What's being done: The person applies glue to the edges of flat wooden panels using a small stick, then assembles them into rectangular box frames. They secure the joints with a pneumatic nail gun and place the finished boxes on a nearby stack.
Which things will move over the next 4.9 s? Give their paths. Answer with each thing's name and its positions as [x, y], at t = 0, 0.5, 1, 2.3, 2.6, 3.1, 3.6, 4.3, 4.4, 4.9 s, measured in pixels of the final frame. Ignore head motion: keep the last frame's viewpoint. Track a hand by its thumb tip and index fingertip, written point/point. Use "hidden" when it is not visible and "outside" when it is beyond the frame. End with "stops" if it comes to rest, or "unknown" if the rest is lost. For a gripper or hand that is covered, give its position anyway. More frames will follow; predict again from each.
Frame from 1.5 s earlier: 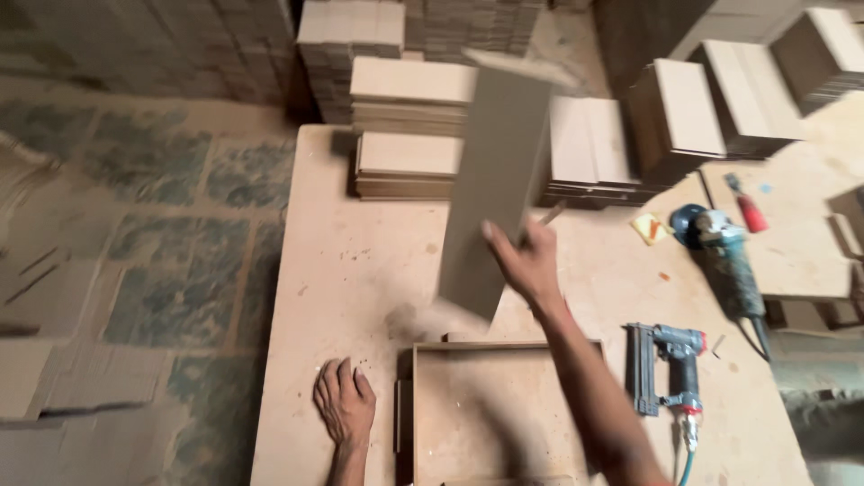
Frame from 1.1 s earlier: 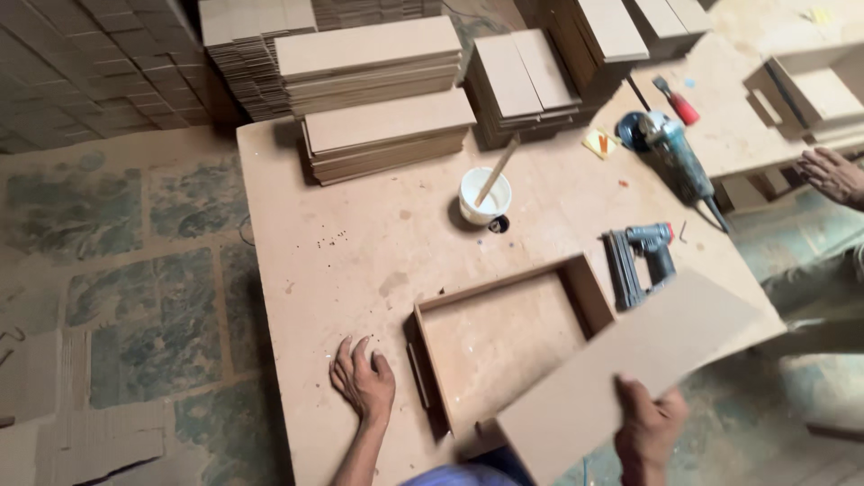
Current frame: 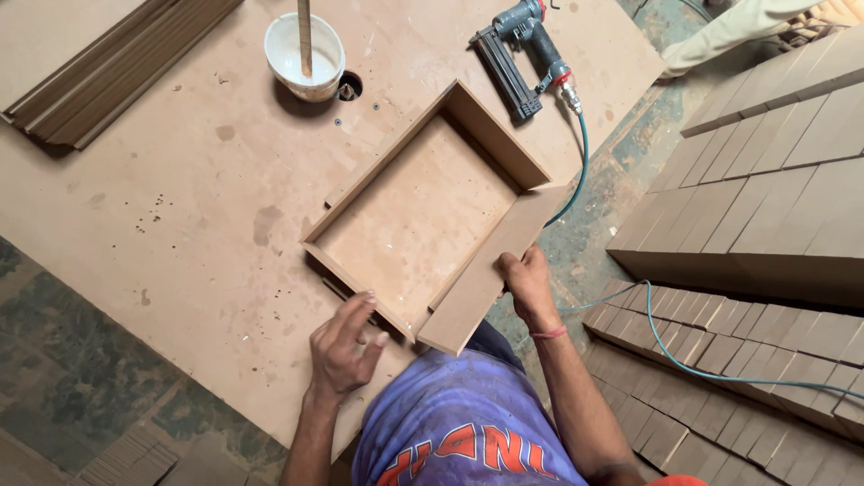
flat rectangular wooden panel: [489, 270] [491, 269] [498, 266] [501, 255] [512, 254] [494, 262] [497, 268] [508, 259] stops
gray and red pneumatic nail gun: [521, 49] [521, 49] [521, 49] [521, 49] [521, 49] [521, 49] [521, 49] [521, 49] [604, 28] [651, 64]
left hand: [384, 329]/[371, 298] [441, 370]/[418, 324] [439, 364]/[422, 332] [471, 331]/[447, 302] [576, 237]/[556, 201] [576, 174]/[564, 139] stops
right hand: [505, 257]/[495, 249] [499, 258]/[499, 243] [504, 259]/[515, 240] [543, 230]/[549, 213] [576, 183]/[574, 170] [564, 180]/[551, 172] [560, 178]/[547, 173] [567, 62]/[570, 41] [545, 55]/[554, 26] [587, 88]/[584, 96]

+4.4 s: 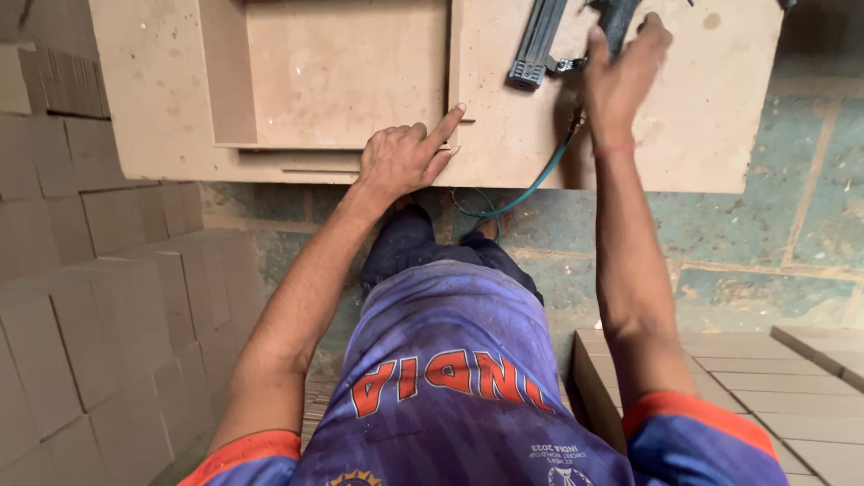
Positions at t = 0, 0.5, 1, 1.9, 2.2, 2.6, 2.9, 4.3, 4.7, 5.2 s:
gray and red pneumatic nail gun: [583, 22] [562, 111] [513, 173] [512, 172] [514, 173] [517, 176] [518, 176] [493, 209] stops
left hand: [450, 155]/[459, 104] [450, 153]/[460, 103] [448, 152]/[458, 102] [447, 150]/[456, 102] [450, 147]/[457, 103] [445, 144]/[454, 98] [446, 143]/[454, 98] [463, 202]/[456, 201] [463, 202]/[456, 196] [464, 202]/[455, 191]
right hand: [589, 41]/[632, 21] [572, 114]/[564, 120] [513, 176]/[510, 180] [515, 188]/[510, 181] [516, 190]/[513, 183] [517, 199]/[513, 188] [520, 200]/[515, 189] [500, 265]/[487, 202] [500, 271]/[490, 205] [504, 275]/[491, 205]

